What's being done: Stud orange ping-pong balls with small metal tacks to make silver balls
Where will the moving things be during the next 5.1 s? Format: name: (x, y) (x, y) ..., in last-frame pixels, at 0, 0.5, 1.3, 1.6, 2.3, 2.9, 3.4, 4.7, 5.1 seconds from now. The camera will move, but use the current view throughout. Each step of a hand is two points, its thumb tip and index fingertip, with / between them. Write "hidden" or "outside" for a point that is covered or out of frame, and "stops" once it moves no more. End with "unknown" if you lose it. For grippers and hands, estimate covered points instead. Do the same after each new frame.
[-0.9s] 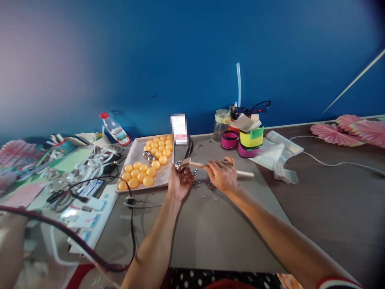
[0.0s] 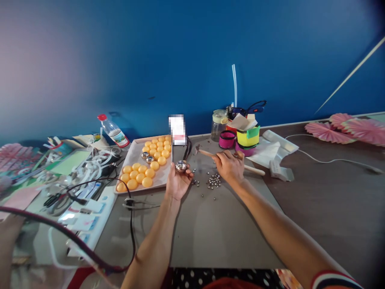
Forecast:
silver tack-studded ball: (181, 166) (186, 167) (190, 165) (191, 166) (197, 165) (200, 169) (180, 164) (143, 156) (151, 157)
left hand: (174, 162)/(184, 163) (181, 163)/(185, 160) (191, 168)/(184, 157) (196, 171)/(182, 157) (198, 174)/(196, 160) (201, 176)/(201, 164) (185, 168)/(179, 158) (159, 162)/(158, 153) (190, 157)/(195, 158)
right hand: (215, 157)/(218, 159) (218, 158)/(221, 159) (208, 165)/(203, 161) (203, 170)/(199, 164) (201, 172)/(198, 161) (199, 169)/(196, 166) (205, 169)/(203, 162) (206, 168)/(201, 165) (209, 165)/(206, 160)

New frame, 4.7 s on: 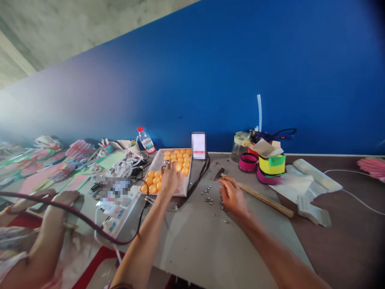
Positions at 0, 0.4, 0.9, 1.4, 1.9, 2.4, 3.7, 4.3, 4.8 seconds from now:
orange ping-pong ball: hidden (210, 177) (198, 177) (201, 174) (202, 176) (206, 178) (204, 177) (205, 177) (209, 179)
left hand: (179, 171)/(179, 164) (207, 174)/(212, 175) (194, 173)/(201, 176) (198, 175)/(199, 168) (199, 177)/(201, 173) (203, 180)/(204, 172) (201, 178)/(201, 173) (203, 180)/(203, 172) (206, 182)/(207, 175)
right hand: (222, 187)/(218, 182) (226, 185)/(223, 179) (225, 185)/(222, 184) (227, 193)/(222, 191) (227, 185)/(223, 185) (221, 184)/(219, 184) stops

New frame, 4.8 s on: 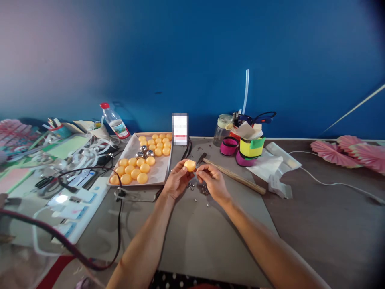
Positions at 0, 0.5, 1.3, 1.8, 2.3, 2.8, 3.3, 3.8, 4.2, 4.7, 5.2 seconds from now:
right hand: (199, 172)/(199, 171) (199, 171)/(199, 172) (198, 172)/(199, 172) (200, 170)/(203, 171) (205, 167)/(205, 165) (206, 167)/(207, 164) (207, 166)/(209, 163) (203, 168)/(205, 163) outside unknown

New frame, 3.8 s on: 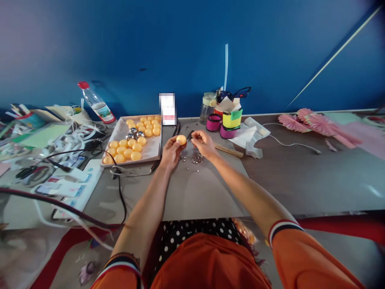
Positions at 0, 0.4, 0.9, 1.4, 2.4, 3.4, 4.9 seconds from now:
right hand: (191, 140)/(193, 136) (210, 222)/(205, 227) unknown

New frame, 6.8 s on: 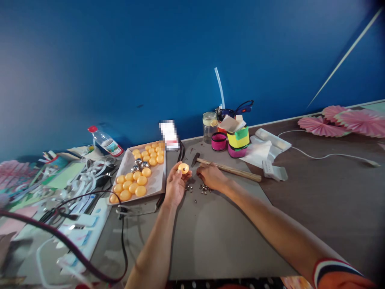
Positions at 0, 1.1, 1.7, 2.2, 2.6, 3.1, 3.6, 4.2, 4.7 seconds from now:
left hand: (181, 170)/(181, 163) (182, 170)/(180, 164) (184, 171)/(182, 165) (186, 171)/(185, 165) (187, 172)/(186, 165) (188, 173)/(187, 167) (189, 174)/(187, 167) (190, 174)/(188, 167) (182, 170)/(183, 165)
right hand: (200, 175)/(198, 176) (203, 173)/(201, 175) (198, 166)/(199, 166) (196, 167)/(195, 167) (193, 169)/(194, 171) (192, 172)/(193, 173) (192, 172)/(193, 173) (192, 172)/(196, 173) (201, 172)/(200, 170)

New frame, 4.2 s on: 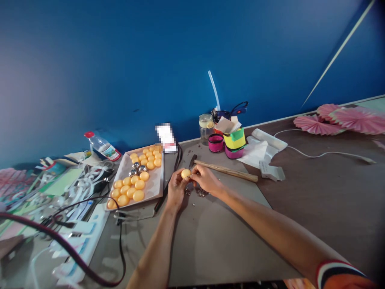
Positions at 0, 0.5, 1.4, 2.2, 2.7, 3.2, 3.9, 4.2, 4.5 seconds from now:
left hand: (188, 177)/(185, 170) (179, 174)/(180, 168) (183, 175)/(182, 167) (188, 177)/(184, 169) (188, 176)/(185, 169) (182, 174)/(180, 168) stops
right hand: (189, 175)/(193, 176) (199, 174)/(197, 172) (191, 172)/(192, 173) (190, 176)/(191, 176) (190, 174)/(193, 174) (202, 176)/(199, 176) (202, 170)/(198, 172) (199, 169)/(194, 170) (195, 171)/(194, 170)

